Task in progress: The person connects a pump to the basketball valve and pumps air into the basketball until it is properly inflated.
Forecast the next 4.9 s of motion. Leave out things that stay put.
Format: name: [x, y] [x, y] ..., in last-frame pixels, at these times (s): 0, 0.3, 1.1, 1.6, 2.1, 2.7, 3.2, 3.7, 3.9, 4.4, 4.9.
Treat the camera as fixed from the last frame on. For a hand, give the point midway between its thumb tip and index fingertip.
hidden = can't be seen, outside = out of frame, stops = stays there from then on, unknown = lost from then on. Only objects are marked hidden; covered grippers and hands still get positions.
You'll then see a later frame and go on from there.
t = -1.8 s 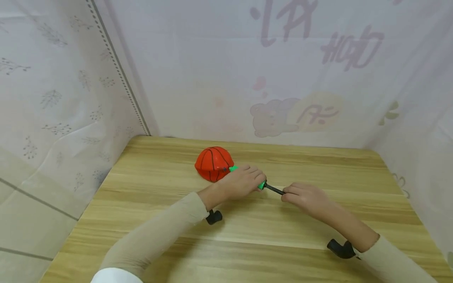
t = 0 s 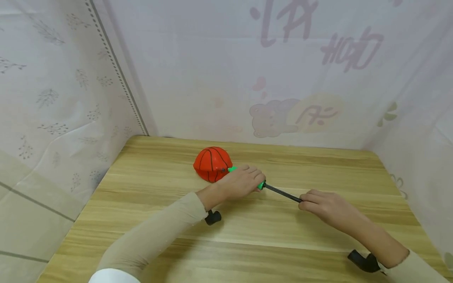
right hand: [298, 210] [280, 200] [294, 207] [279, 199] [273, 198] [293, 205] [268, 196] [293, 207] [296, 206] [269, 195] [292, 203]

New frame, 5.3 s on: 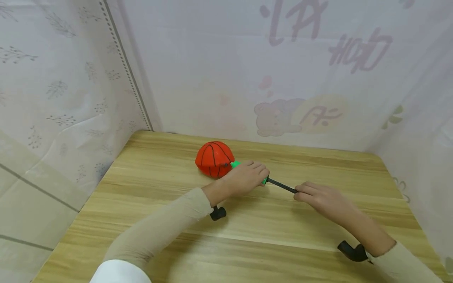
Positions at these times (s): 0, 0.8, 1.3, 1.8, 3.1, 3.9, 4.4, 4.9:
right hand: [295, 200] [284, 198] [294, 201] [270, 190] [272, 191] [294, 201] [269, 189] [285, 196]

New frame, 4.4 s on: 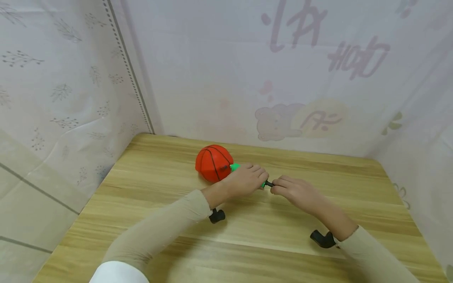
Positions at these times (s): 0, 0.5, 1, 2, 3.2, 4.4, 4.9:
right hand: [270, 193] [285, 200] [286, 203] [291, 205] [280, 199] [265, 191] [288, 202]

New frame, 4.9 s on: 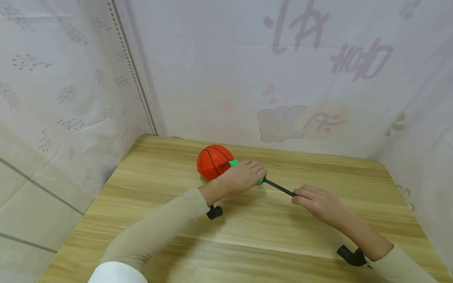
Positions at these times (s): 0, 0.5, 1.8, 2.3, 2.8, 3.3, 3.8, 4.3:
right hand: [291, 203] [285, 198] [286, 196] [269, 190] [296, 202] [273, 191] [287, 197] [290, 198]

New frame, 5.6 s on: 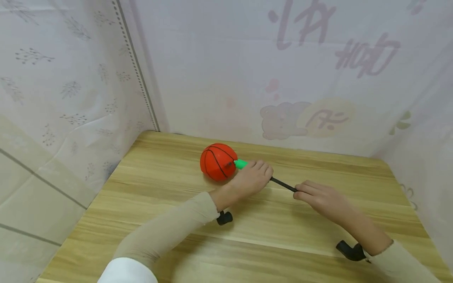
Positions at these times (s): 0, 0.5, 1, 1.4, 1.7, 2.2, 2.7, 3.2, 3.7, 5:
right hand: [293, 199] [279, 192] [300, 200] [279, 191] [277, 191] [301, 204] [278, 192] [287, 197] [291, 198] [284, 194]

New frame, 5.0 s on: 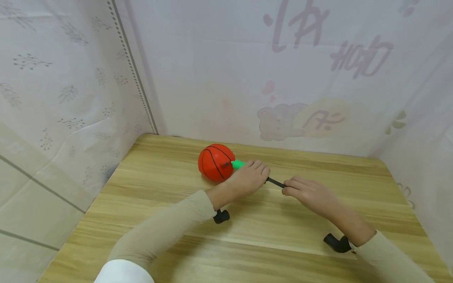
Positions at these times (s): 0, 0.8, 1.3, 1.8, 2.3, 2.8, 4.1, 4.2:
right hand: [282, 194] [296, 201] [275, 190] [288, 199] [286, 195] [273, 190] [275, 190] [283, 195]

